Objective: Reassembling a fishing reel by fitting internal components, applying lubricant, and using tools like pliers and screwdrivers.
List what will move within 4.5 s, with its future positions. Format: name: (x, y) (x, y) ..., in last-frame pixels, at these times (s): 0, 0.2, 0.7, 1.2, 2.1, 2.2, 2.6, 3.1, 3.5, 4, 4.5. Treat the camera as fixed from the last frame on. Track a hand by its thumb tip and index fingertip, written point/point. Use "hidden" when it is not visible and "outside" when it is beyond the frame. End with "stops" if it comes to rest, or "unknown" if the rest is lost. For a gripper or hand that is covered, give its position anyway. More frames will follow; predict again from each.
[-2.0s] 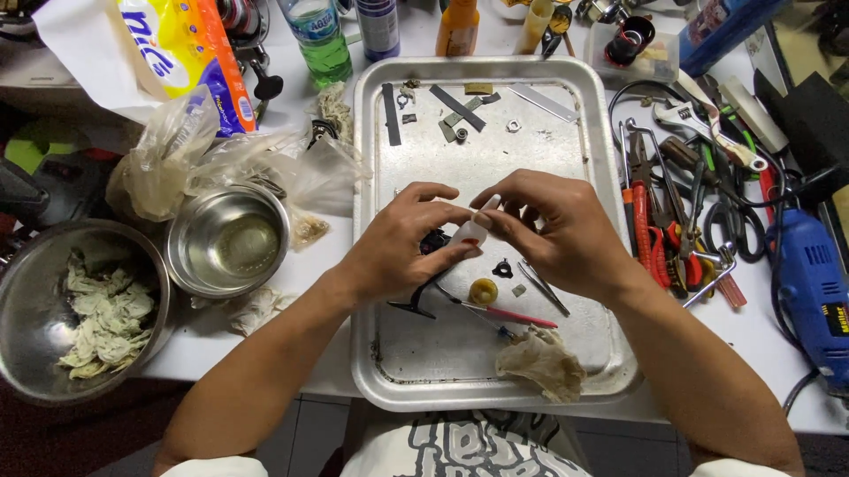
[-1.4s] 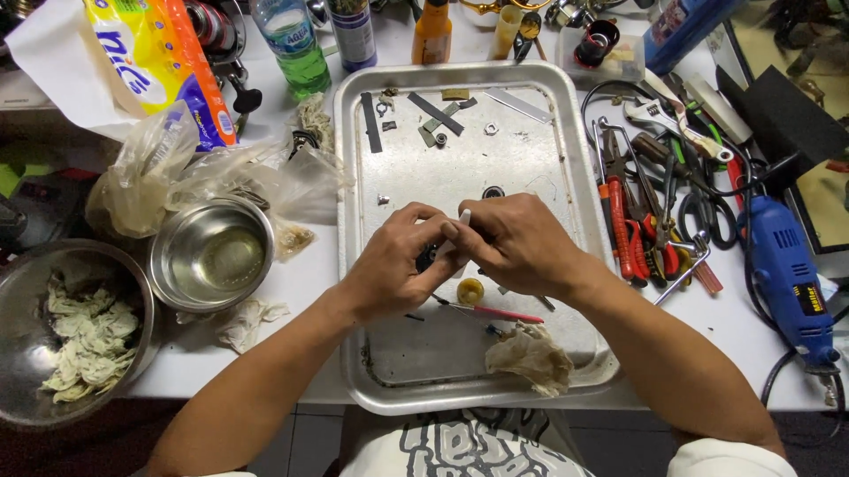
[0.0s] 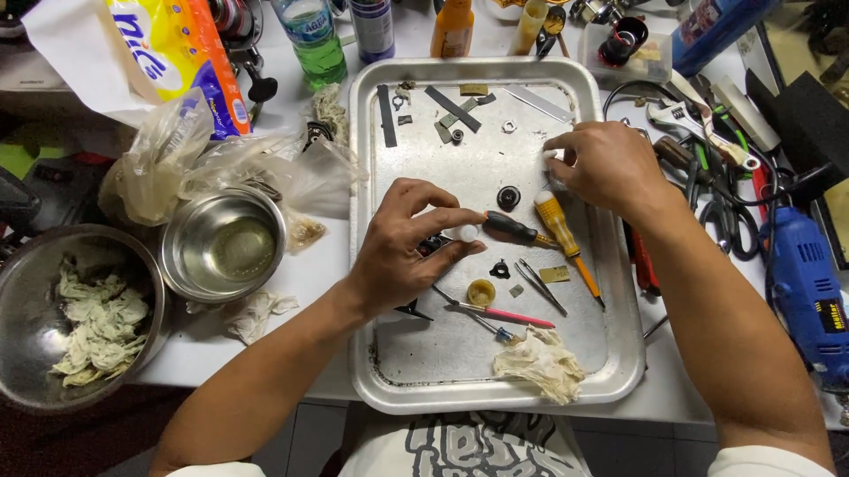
black and red fishing reel body: (431, 249) (431, 249) (427, 244) (434, 245) (442, 252) (446, 260) (467, 289) stops
small white oil squeeze bottle: (468, 233) (470, 237) (466, 227) (498, 211) (546, 219) (550, 226) (544, 251) (539, 245) stops
left hand: (477, 245)/(478, 221) (475, 247)/(480, 224) (476, 240)/(477, 213) (492, 252)/(487, 160) (431, 271)/(443, 232) (438, 280)/(452, 239) (461, 311)/(481, 267) (463, 308)/(482, 264) (462, 310)/(481, 264) stops
right hand: (555, 167)/(553, 150) (553, 165)/(550, 150) (546, 156)/(541, 134) (497, 233)/(485, 205) (549, 236)/(535, 217) (551, 239)/(535, 220) (548, 268)/(539, 233) (536, 262)/(525, 234) (536, 262)/(524, 239) (537, 265)/(523, 245) (534, 266)/(523, 247)

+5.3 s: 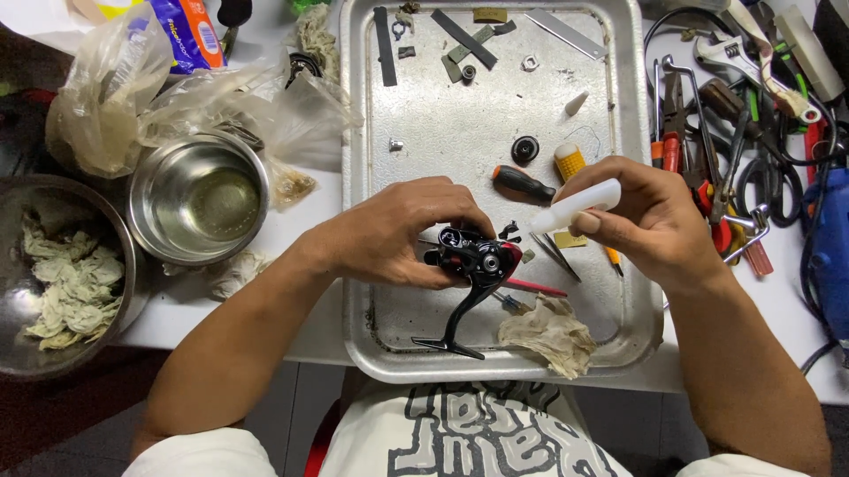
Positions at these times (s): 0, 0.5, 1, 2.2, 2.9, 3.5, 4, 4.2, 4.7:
black and red fishing reel body: (478, 258) (477, 256) (474, 254) (474, 248) (475, 238) stops
small white oil squeeze bottle: (578, 207) (557, 226) (543, 238) (558, 230) (571, 225) (576, 224) (577, 224) (575, 225) (607, 175)
left hand: (469, 281)/(490, 238) (467, 280)/(489, 236) (469, 278)/(487, 234) (469, 271)/(483, 231) (468, 265)/(481, 220) (467, 269)/(482, 219) (467, 268)/(482, 220) (467, 268)/(482, 220) (465, 259)/(476, 213)
right hand: (580, 222)/(563, 198) (560, 243)/(545, 220) (544, 253)/(531, 230) (560, 248)/(547, 224) (567, 245)/(558, 217) (571, 244)/(564, 217) (572, 244)/(565, 215) (570, 247)/(561, 217) (616, 197)/(616, 157)

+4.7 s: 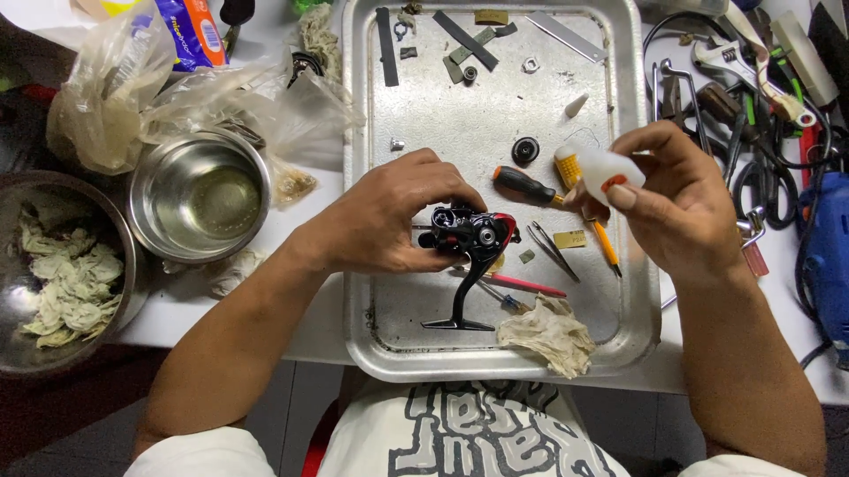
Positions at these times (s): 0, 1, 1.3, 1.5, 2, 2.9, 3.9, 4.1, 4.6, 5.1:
black and red fishing reel body: (474, 235) (439, 210) (438, 210) (442, 214) (449, 222) (456, 238) (461, 242) (469, 248) (471, 254) (472, 255)
small white oil squeeze bottle: (609, 175) (474, 123) stops
small black three-lobed bearing cover: (509, 233) (509, 233) (509, 233) (509, 233) (515, 233) (476, 239) (478, 244) (484, 249) (489, 252) (488, 258)
left hand: (466, 258)/(478, 212) (436, 237)/(444, 187) (437, 240)/(446, 188) (441, 244)/(450, 193) (445, 248)/(456, 201) (460, 260)/(474, 216) (466, 270)/(477, 224) (464, 268)/(482, 223) (467, 273)/(485, 231) (469, 275)/(488, 231)
right hand: (617, 197)/(617, 158) (472, 136)/(475, 102) (495, 137)/(514, 96) (521, 236)/(514, 209) (518, 245)/(521, 225) (480, 255)/(475, 225) (488, 270)/(481, 228) (521, 232)/(520, 204) (496, 249)/(496, 265) (484, 264)/(493, 281)

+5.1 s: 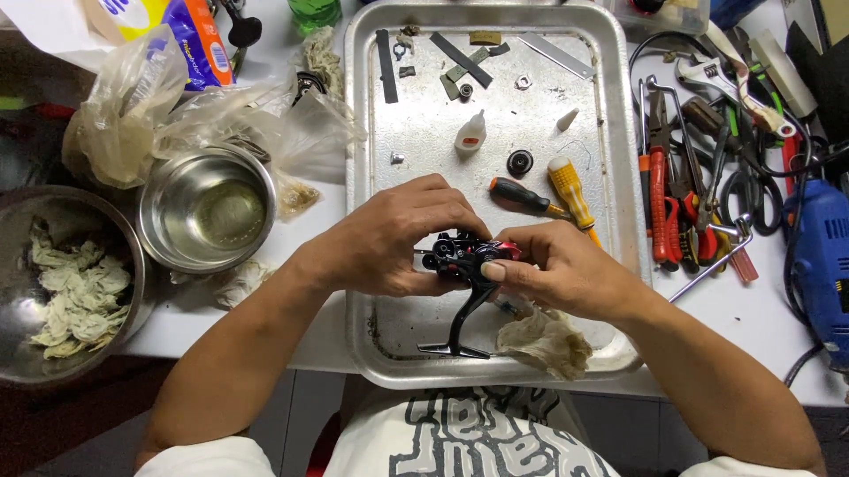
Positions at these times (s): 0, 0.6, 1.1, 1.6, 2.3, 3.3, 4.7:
black and red fishing reel body: (471, 261) (473, 261) (477, 265) (479, 270) (442, 223) (450, 234) (451, 239)
small black three-lobed bearing cover: (487, 264) (488, 265) (491, 270) (510, 221) (510, 221) (487, 206) (460, 233)
left hand: (469, 281)/(487, 237) (472, 279)/(489, 239) (476, 285)/(497, 243) (477, 288)/(495, 247) (438, 244)/(448, 201) (447, 262)/(454, 216) (454, 264)/(462, 221)
right hand: (483, 270)/(492, 286) (487, 270)/(486, 277) (489, 274)/(490, 282) (504, 252)/(501, 308) (507, 230)/(511, 204) (496, 214)/(501, 206) (473, 263)/(474, 241)

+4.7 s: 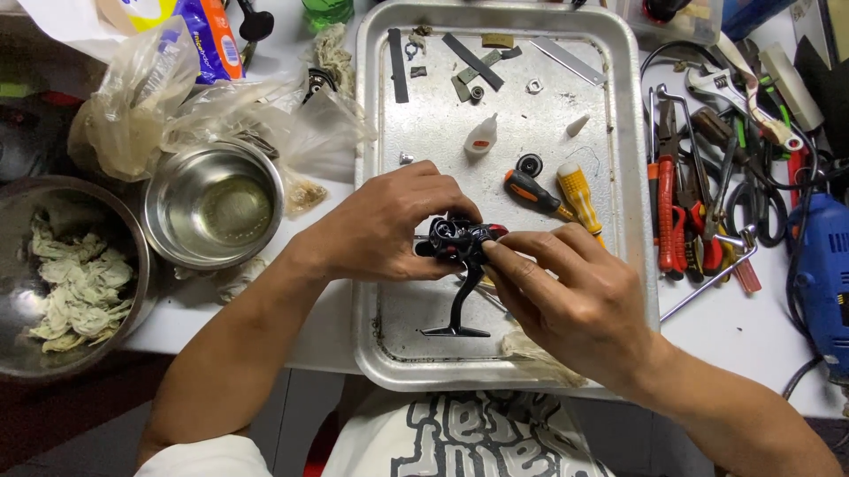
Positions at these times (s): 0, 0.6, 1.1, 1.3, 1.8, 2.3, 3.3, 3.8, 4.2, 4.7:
black and red fishing reel body: (463, 242) (478, 246) (489, 265) (490, 268) (498, 244) (501, 224) (498, 230) (494, 230) (497, 227) (500, 233)
small black three-lobed bearing cover: (480, 238) (497, 247) hidden hidden hidden hidden hidden hidden hidden hidden
left hand: (466, 267)/(475, 225) (480, 261)/(493, 219) (484, 269)/(504, 240) (485, 271)/(509, 255) (473, 282)/(517, 174) (502, 253)/(504, 185) (499, 254)/(489, 207) (500, 262)/(491, 213) (499, 250)/(486, 211) (497, 259)/(486, 213)
right hand: (486, 268)/(488, 246) (500, 264)/(509, 248) (505, 285)/(494, 258) (507, 285)/(500, 261) (518, 270)/(511, 240) (518, 249)/(517, 219) (520, 242)/(508, 235) (516, 249)/(510, 236) (519, 256)/(509, 234) (516, 269)/(509, 238)

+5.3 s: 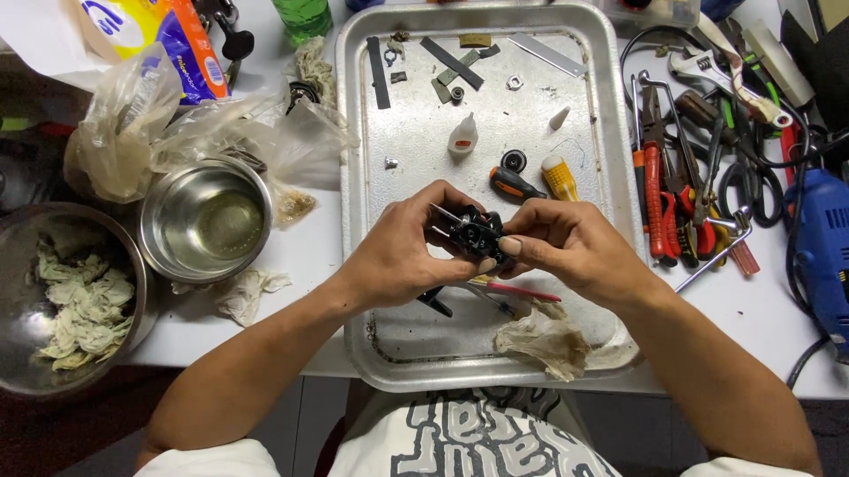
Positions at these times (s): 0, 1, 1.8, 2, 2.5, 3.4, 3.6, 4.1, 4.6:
black and red fishing reel body: (479, 240) (481, 233) (475, 229) (475, 227) (472, 224) (431, 175) (447, 189) (484, 219) (489, 213)
left hand: (484, 271)/(479, 216) (471, 258)/(479, 203) (479, 255)/(482, 203) (478, 255)/(481, 203) (474, 250)/(480, 200) (443, 200)/(439, 158) (471, 214)/(439, 179) (446, 187)/(467, 168) (442, 190)/(458, 155)
right hand: (500, 242)/(493, 242) (514, 235)/(492, 222) (511, 243)/(505, 227) (510, 242)/(503, 230) (525, 224)/(520, 215) (609, 152)/(602, 148) (509, 287)/(514, 207) (584, 197)/(539, 194) (585, 186)/(542, 184)

